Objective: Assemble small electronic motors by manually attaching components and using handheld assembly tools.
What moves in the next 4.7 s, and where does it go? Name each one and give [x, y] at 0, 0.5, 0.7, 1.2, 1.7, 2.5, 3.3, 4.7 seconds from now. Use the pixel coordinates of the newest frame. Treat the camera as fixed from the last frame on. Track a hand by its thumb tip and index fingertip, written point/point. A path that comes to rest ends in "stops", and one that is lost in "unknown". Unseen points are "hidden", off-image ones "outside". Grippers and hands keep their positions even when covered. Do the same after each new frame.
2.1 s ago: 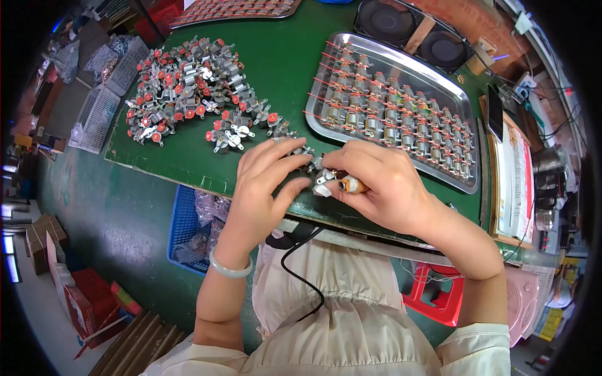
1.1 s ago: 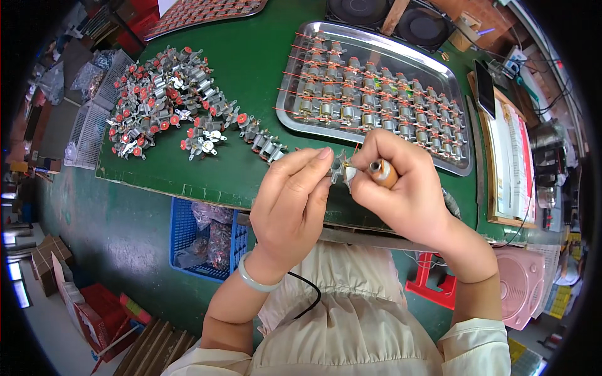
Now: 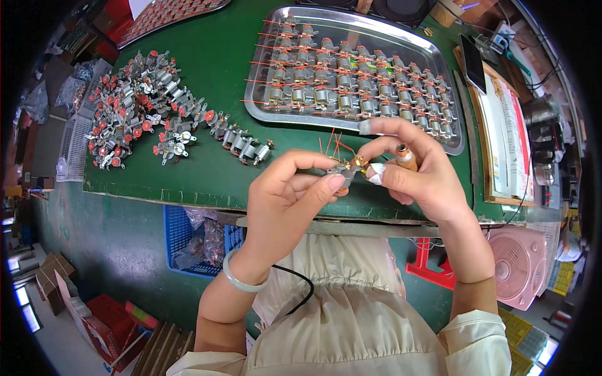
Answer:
small silver motor: [340, 175] [340, 169] [343, 167] [339, 164] [313, 150] [305, 127] [331, 135] [359, 151]
brass frame with red wire: [357, 164] [345, 159] [345, 162] [340, 158] [311, 145] [302, 125] [327, 132] [355, 149]
orange-handled screwdriver: [405, 159] [393, 153] [396, 153] [403, 170] [400, 182] [365, 169] [390, 180] [404, 194]
left hand: [331, 177]/[328, 162] [331, 164]/[328, 152] [331, 161]/[328, 150] [332, 165]/[326, 151] [305, 151]/[303, 123] [289, 135]/[287, 109] [323, 149]/[303, 115] [349, 163]/[333, 130]
right hand: [380, 173]/[371, 130] [362, 167]/[355, 130] [364, 166]/[357, 134] [371, 167]/[378, 136] [404, 190]/[398, 160] [374, 181]/[358, 155] [396, 186]/[386, 183] [417, 182]/[399, 199]

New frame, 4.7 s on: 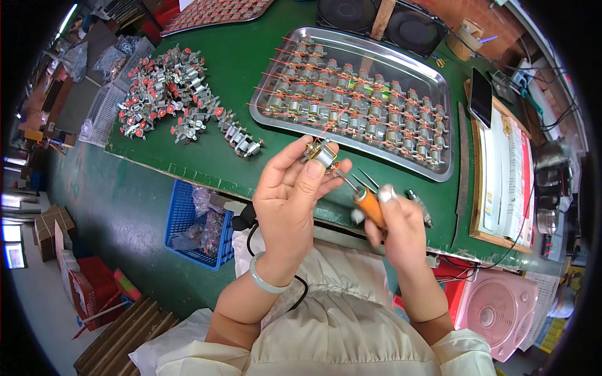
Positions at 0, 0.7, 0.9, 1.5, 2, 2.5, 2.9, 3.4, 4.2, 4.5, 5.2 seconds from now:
small silver motor: [324, 155] [318, 188] [300, 183] [301, 182] [301, 182] [300, 180] [298, 181] [300, 180] [298, 179] [300, 178] [306, 177]
brass frame with red wire: [320, 153] [322, 186] [303, 182] [303, 182] [303, 180] [302, 179] [301, 178] [301, 179] [301, 177] [303, 176] [304, 173]
orange-handled screwdriver: [369, 204] [393, 177] [352, 151] [318, 140] [311, 136] [315, 139] [310, 135] [313, 135] [322, 133] [334, 143] [363, 164]
left hand: [311, 163]/[306, 135] [316, 199]/[319, 172] [299, 193]/[301, 170] [299, 192]/[302, 171] [299, 191]/[303, 171] [298, 189]/[300, 169] [297, 188]/[300, 168] [297, 187]/[300, 167] [299, 185]/[300, 168] [299, 185]/[300, 169] [285, 161]/[305, 153]
right hand: [381, 194]/[365, 209] [387, 188]/[406, 137] [350, 165]/[366, 108] [321, 144]/[327, 98] [310, 138]/[309, 99] [319, 124]/[316, 90] [318, 123]/[312, 90] [324, 128]/[319, 83] [316, 136]/[324, 115] [305, 142]/[340, 147] [331, 160]/[328, 151]

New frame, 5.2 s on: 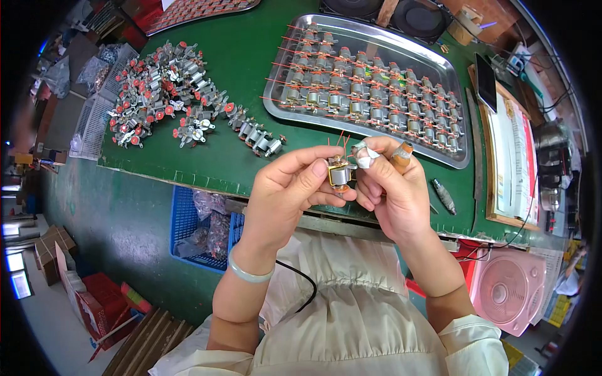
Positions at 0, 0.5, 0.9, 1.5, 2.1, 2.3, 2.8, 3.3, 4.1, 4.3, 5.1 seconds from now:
small silver motor: [340, 175] [345, 167] [356, 156] [360, 155] [365, 148] [367, 147] [361, 140] [364, 135] [370, 136] [365, 134] [347, 110]
brass frame with red wire: [337, 170] [340, 162] [347, 156] [350, 155] [353, 149] [356, 146] [351, 139] [354, 143] [357, 143] [353, 140] [339, 121]
orange-handled screwdriver: [400, 158] [412, 169] [402, 172] [406, 170] [396, 183] [404, 174] [423, 181] [423, 201] [438, 176] [421, 190] [402, 186]
metal tweezers: [433, 207] [433, 207] [433, 207] [433, 207] [433, 207] [433, 207] [433, 207] [395, 171] [400, 186] [394, 177] [389, 175]
left hand: [316, 159]/[335, 148] [323, 154]/[338, 149] [339, 159]/[337, 148] [342, 161]/[338, 152] [345, 155]/[341, 146] [345, 154]/[343, 144] [342, 144]/[341, 134] [346, 148]/[344, 141] [361, 158]/[344, 132] [356, 158]/[340, 128] [344, 140]/[331, 110]
right hand: [368, 155]/[361, 146] [377, 171]/[375, 158] [372, 176]/[363, 166] [371, 177]/[360, 163] [363, 173]/[373, 157] [368, 172]/[370, 159] [406, 184]/[420, 155] [402, 185]/[404, 161] [408, 192]/[394, 185] [409, 192]/[408, 178] [404, 188]/[409, 170]

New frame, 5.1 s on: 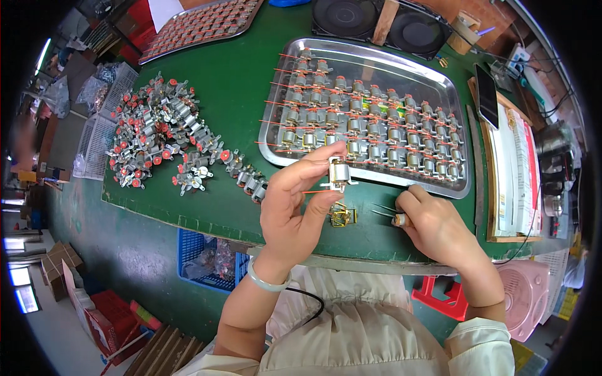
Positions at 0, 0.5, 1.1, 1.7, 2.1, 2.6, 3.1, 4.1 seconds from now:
small silver motor: [340, 173] [355, 184] [360, 187] [354, 186] [347, 65] [341, 70] stops
small silver motor: [262, 193] [262, 193] [262, 193] [262, 193] [262, 193] [262, 193] [264, 188] [273, 215]
brass frame with red wire: [333, 177] [346, 187] [352, 189] [347, 190] hidden hidden hidden hidden
orange-handled screwdriver: [401, 221] [429, 226] [432, 216] [392, 219] [359, 74] [356, 73] [279, 200] [328, 223]
metal tweezers: [388, 211] [384, 219] [387, 222] [398, 222] [403, 223] stops
left hand: [339, 195]/[325, 167] [351, 207]/[339, 176] [354, 209]/[341, 177] [353, 209]/[341, 175] [280, 172]/[251, 134] [225, 187]/[226, 170] [258, 193]/[262, 174] [285, 218]/[278, 192]
right hand: [402, 223]/[407, 206] [395, 232]/[388, 218] [400, 231]/[382, 221] [379, 218]/[378, 193] [363, 82]/[357, 68] [359, 75]/[356, 69] [282, 209]/[290, 181] [310, 219]/[295, 199]

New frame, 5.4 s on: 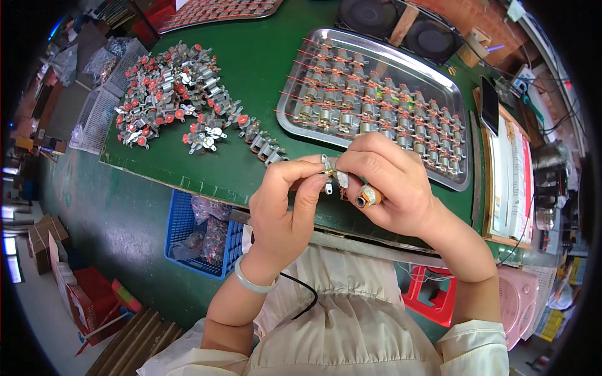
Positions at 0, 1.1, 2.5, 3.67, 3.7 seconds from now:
small silver motor: [328, 175] [384, 217] [394, 223] stops
orange-handled screwdriver: [369, 196] [455, 232] [444, 227] [422, 246] [422, 246]
gray tape-wrapped tool: hidden [423, 217] [429, 199] [448, 197] [448, 197]
left hand: [320, 179]/[316, 167] [375, 222]/[373, 214] [381, 229]/[379, 212] [372, 230]/[379, 213] [374, 231]/[379, 213]
right hand: [350, 178]/[346, 163] [436, 230]/[437, 207] [425, 221]/[433, 204] [395, 242]/[403, 220] [397, 242]/[404, 221]

